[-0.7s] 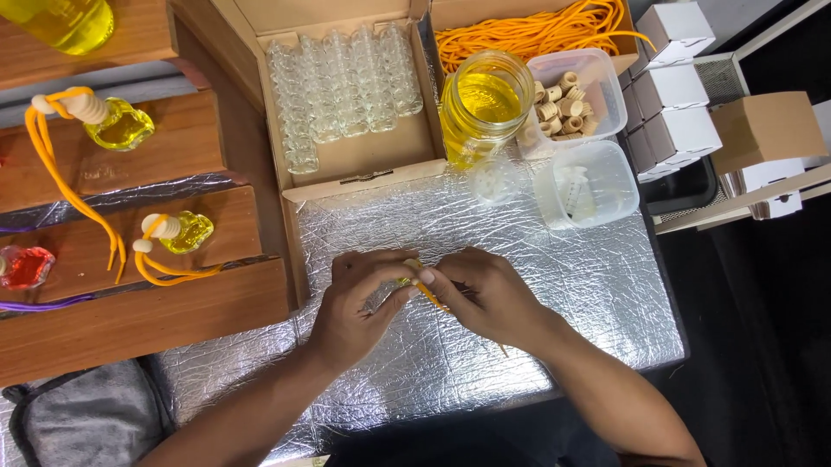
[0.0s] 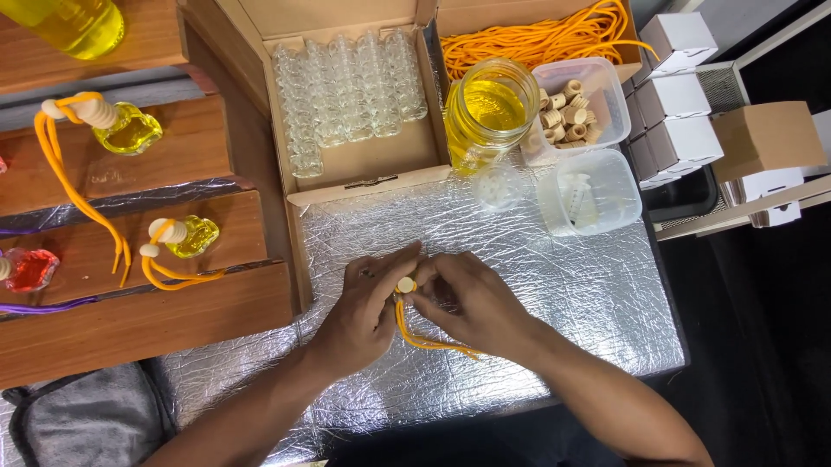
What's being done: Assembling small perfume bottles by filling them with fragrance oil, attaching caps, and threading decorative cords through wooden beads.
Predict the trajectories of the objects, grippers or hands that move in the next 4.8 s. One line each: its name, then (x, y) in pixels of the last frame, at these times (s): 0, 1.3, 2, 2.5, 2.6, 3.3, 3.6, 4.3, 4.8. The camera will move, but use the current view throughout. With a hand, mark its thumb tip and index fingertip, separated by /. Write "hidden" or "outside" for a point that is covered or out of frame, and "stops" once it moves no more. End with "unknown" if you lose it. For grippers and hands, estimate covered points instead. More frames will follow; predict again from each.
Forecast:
left hand: (390, 300)/(421, 254) (408, 301)/(404, 271) (404, 291)/(400, 273) (410, 293)/(404, 276) (411, 298)/(407, 280) (401, 293)/(413, 279) (405, 294)/(411, 277) (399, 291)/(408, 280) (411, 298)/(408, 281)
right hand: (412, 303)/(419, 286) (417, 303)/(413, 287) (419, 307)/(423, 307) (419, 298)/(424, 300) (418, 304)/(421, 305) (424, 292)/(416, 297) (422, 297)/(413, 295) (417, 298)/(412, 298) (418, 295)/(422, 306)

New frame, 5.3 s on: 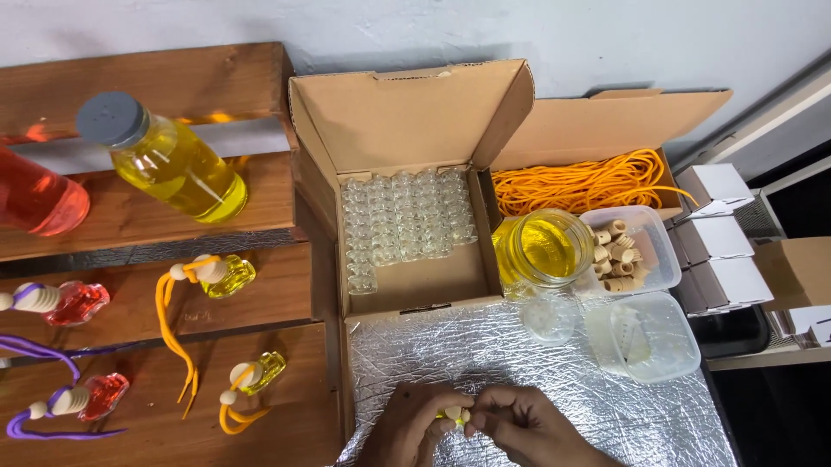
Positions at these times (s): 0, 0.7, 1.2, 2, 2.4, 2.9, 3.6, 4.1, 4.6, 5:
small yellow perfume bottle with wooden cap and orange cord: (456, 415) (456, 418) (461, 428) (457, 439) (455, 420) (469, 413) (469, 405) (478, 395) (482, 385) (485, 372)
left hand: (456, 431)/(467, 404) (457, 430)/(467, 412) (456, 434)/(470, 412) (449, 437)/(463, 427) (448, 437)/(453, 405) (462, 445)/(458, 434) outside outside/(459, 456) (466, 462)/(476, 458) (451, 431)/(430, 377)
right hand: (474, 421)/(468, 431) (477, 419)/(481, 431) (476, 417)/(481, 434) (475, 428)/(473, 444) (478, 422)/(478, 437) outside (478, 433)/(479, 371) (479, 424)/(472, 386) (476, 417)/(480, 375) (478, 399)/(484, 363)

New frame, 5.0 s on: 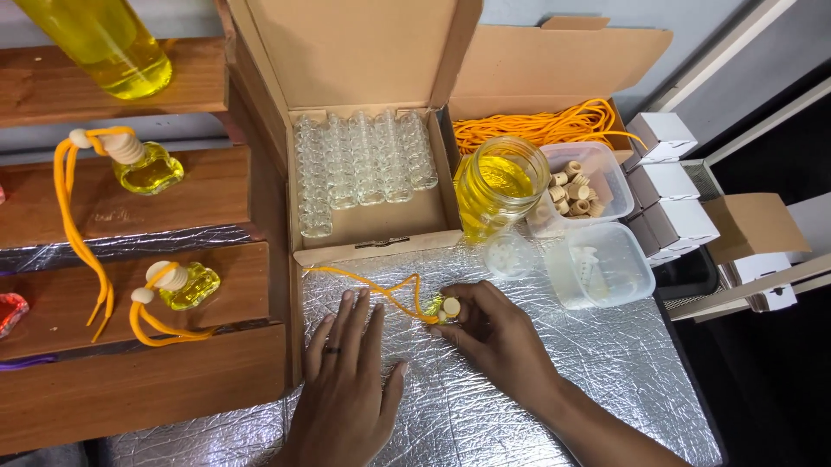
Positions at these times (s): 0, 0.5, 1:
small yellow perfume bottle with wooden cap and orange cord: (443, 307) (438, 293) (419, 272)
left hand: (406, 365)/(384, 309) (415, 386)/(432, 353) (416, 384)/(430, 350)
right hand: (436, 336)/(442, 297) (432, 315)/(440, 286) (412, 291)/(419, 252)

